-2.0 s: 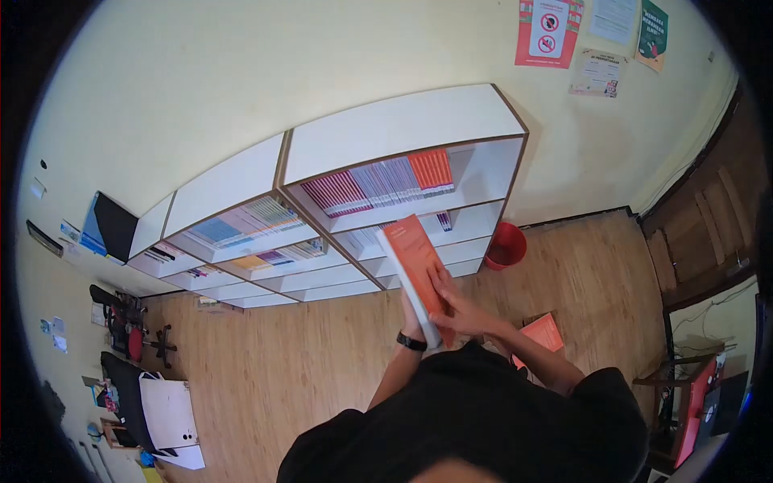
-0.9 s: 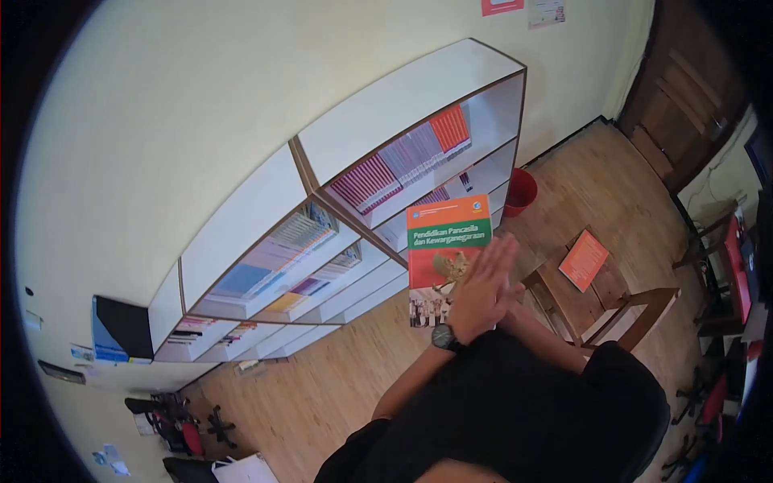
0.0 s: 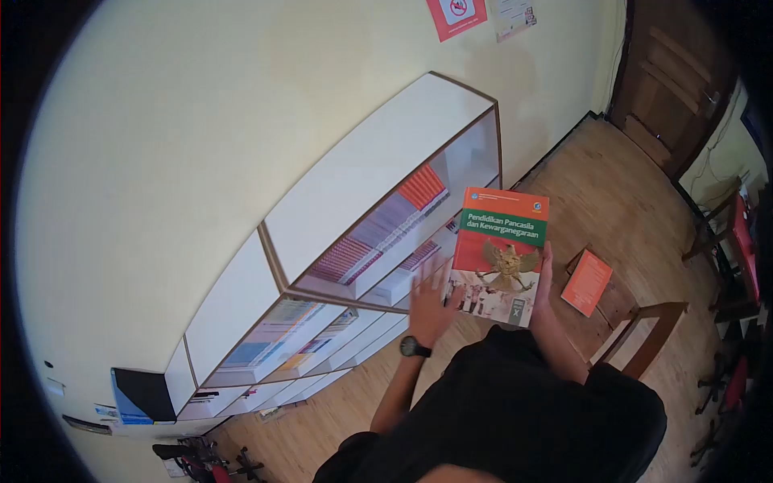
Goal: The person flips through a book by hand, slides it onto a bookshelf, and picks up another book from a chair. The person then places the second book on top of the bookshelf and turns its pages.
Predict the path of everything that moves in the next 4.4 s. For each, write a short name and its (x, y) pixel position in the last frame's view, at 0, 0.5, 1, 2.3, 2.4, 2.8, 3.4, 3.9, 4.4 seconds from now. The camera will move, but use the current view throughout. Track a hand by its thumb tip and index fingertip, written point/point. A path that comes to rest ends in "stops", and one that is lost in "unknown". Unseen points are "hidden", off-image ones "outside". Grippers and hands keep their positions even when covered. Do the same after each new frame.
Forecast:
orange textbook with green and red front cover: (498, 256) (496, 211) (483, 196) (465, 227) (459, 240) (426, 309) (413, 392) (410, 402) (423, 373)
left hand: (461, 291)/(447, 265) (464, 207)/(461, 202) (465, 203)/(453, 195) (465, 250)/(461, 244) (458, 259)/(453, 253) (425, 331)/(420, 320) (407, 409)/(403, 397) (397, 419)/(387, 404) (392, 398)/(405, 375)
right hand: (549, 243)/(518, 233) (514, 176)/(499, 188) (505, 190)/(504, 180) (475, 243)/(450, 207) (489, 217)/(476, 188) (466, 280)/(454, 246) (424, 401)/(409, 376) (485, 347)/(491, 333) (481, 374)/(460, 375)

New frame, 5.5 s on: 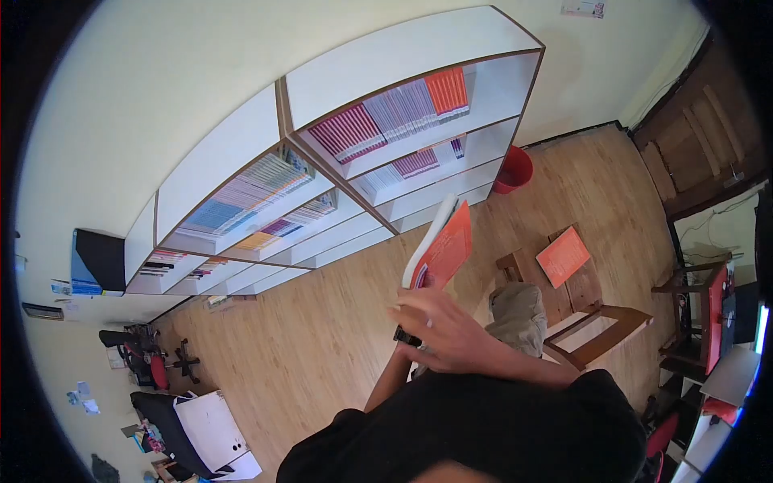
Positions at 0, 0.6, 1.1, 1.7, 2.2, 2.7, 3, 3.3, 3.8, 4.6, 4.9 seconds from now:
orange textbook with green and red front cover: (440, 248) (438, 268) (461, 255) (483, 261) (476, 257) (479, 260) (469, 249) (450, 240) (425, 288) (403, 284) (415, 287)
left hand: (427, 286)/(426, 275) (420, 295)/(417, 286) (396, 257)/(374, 217) (456, 263)/(451, 258) (442, 261)/(442, 257) (444, 269)/(444, 265) (395, 261)/(405, 241) (384, 271)/(411, 254) (374, 334)/(354, 319) (379, 322)/(377, 312) (380, 322)/(380, 312)
right hand: (406, 344)/(396, 304) (502, 248)/(512, 216) (485, 269)/(493, 253) (492, 271)/(495, 252) (534, 267)/(547, 248) (498, 278)/(507, 253) (579, 276)/(582, 279) (501, 286)/(479, 260) (437, 295)/(433, 282) (422, 287)/(415, 259) (470, 248)/(477, 223)

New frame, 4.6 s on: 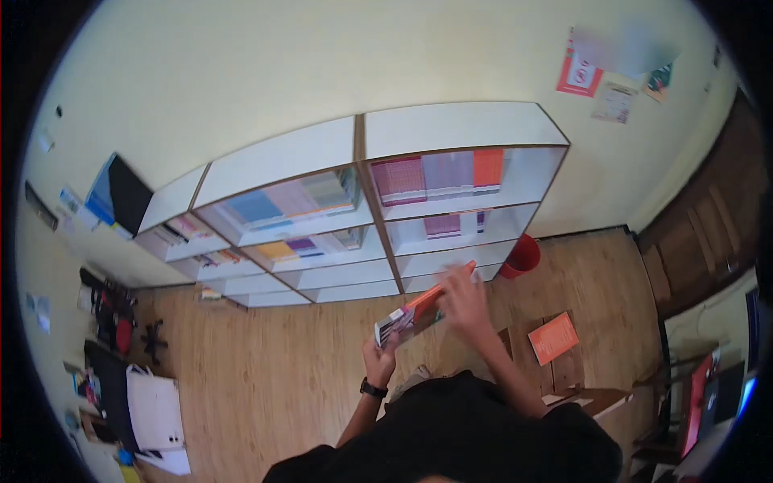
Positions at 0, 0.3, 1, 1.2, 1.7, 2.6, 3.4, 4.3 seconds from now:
orange textbook with green and red front cover: (423, 307) (432, 313) (475, 249) (504, 224) (530, 196) (507, 193) hidden (501, 177)
left hand: (394, 333)/(393, 326) (394, 334)/(395, 328) (440, 271)/(437, 265) (473, 250)/(469, 241) (527, 222)/(511, 207) (518, 191)/(508, 188) (481, 222)/(471, 222) (470, 219)/(469, 223)
right hand: (444, 304)/(444, 280) (485, 286)/(494, 267) (516, 258)/(516, 256) (511, 249)/(506, 251) (534, 205)/(533, 195) (498, 199)/(492, 199) (511, 184)/(504, 184) (525, 186)/(515, 185)

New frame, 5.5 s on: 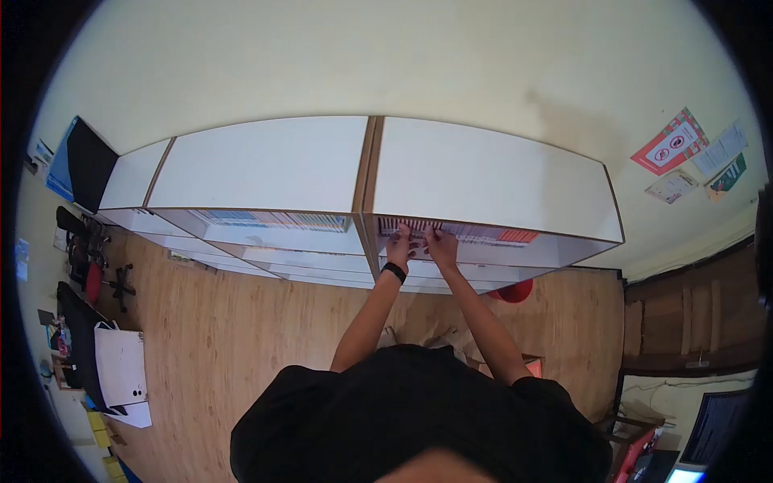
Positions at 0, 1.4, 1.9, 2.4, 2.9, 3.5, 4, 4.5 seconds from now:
left hand: (402, 220)/(409, 233) (412, 240)/(412, 243) (414, 263)/(408, 255) (403, 310)/(398, 305) (393, 305)/(388, 300) (448, 331)/(441, 329) (436, 340)/(429, 337) (441, 341)/(434, 340)
right hand: (427, 227)/(426, 239) (439, 231)/(437, 253) (449, 236)/(451, 256) (461, 239)/(463, 258) (470, 245)/(477, 261) (452, 250)/(454, 274) (451, 239)/(451, 259) (504, 246)/(505, 262)

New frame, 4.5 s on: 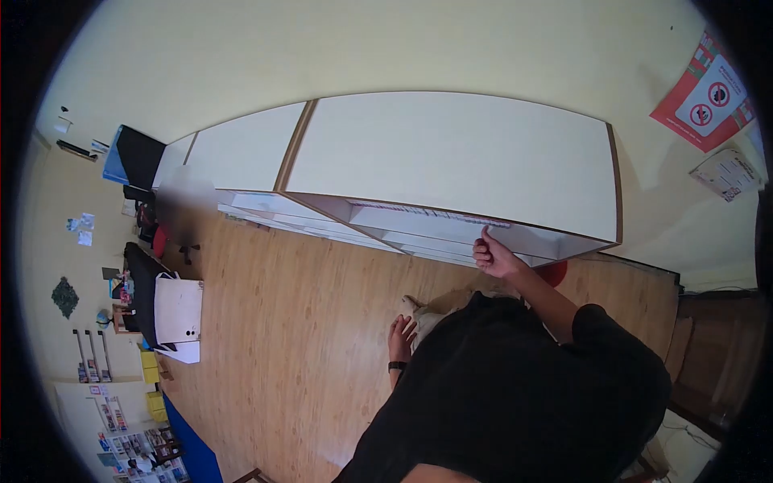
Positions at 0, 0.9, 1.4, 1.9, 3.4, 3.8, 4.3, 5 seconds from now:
left hand: (399, 316)/(401, 314) (406, 298)/(409, 295) (403, 307)/(405, 304) (407, 289)/(408, 283) (433, 210)/(426, 213) (418, 207)/(419, 214) (393, 212)/(399, 215) (397, 270)/(416, 261)
right hand: (483, 224)/(480, 243) (515, 219)/(517, 232) (518, 208)/(510, 207) (526, 231)/(517, 224) (515, 205)/(507, 199) (518, 204)/(506, 204) (526, 201)/(519, 195) (386, 280)/(379, 258)

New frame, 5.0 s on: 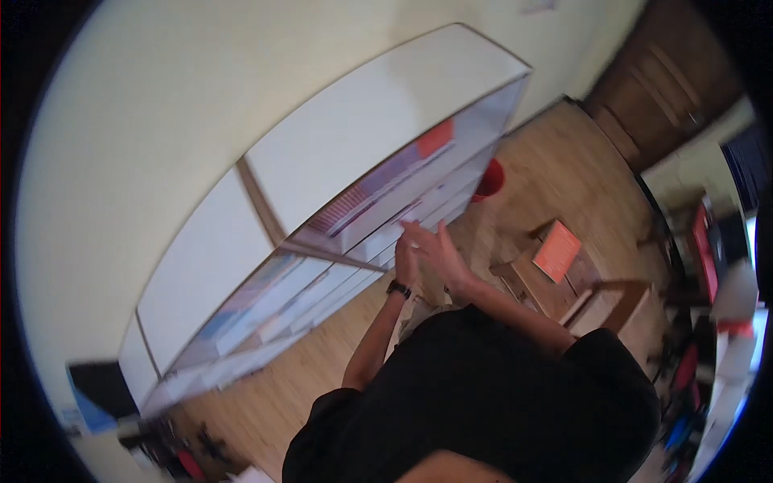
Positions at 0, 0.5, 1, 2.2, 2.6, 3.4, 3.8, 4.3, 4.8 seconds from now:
left hand: (419, 237)/(422, 221) (474, 281)/(485, 282) (427, 357)/(437, 358) (471, 273)/(465, 287) (475, 255)/(470, 262) (515, 278)/(510, 280) (555, 263)/(545, 255) (546, 270)/(534, 255) (536, 260)/(523, 259)
right hand: (433, 229)/(407, 228) (519, 309)/(520, 307) (571, 348)/(565, 357) (538, 298)/(537, 298) (541, 306)/(540, 309) (557, 297)/(555, 299) (559, 272)/(563, 269) (557, 266)/(566, 271) (551, 263)/(550, 259)

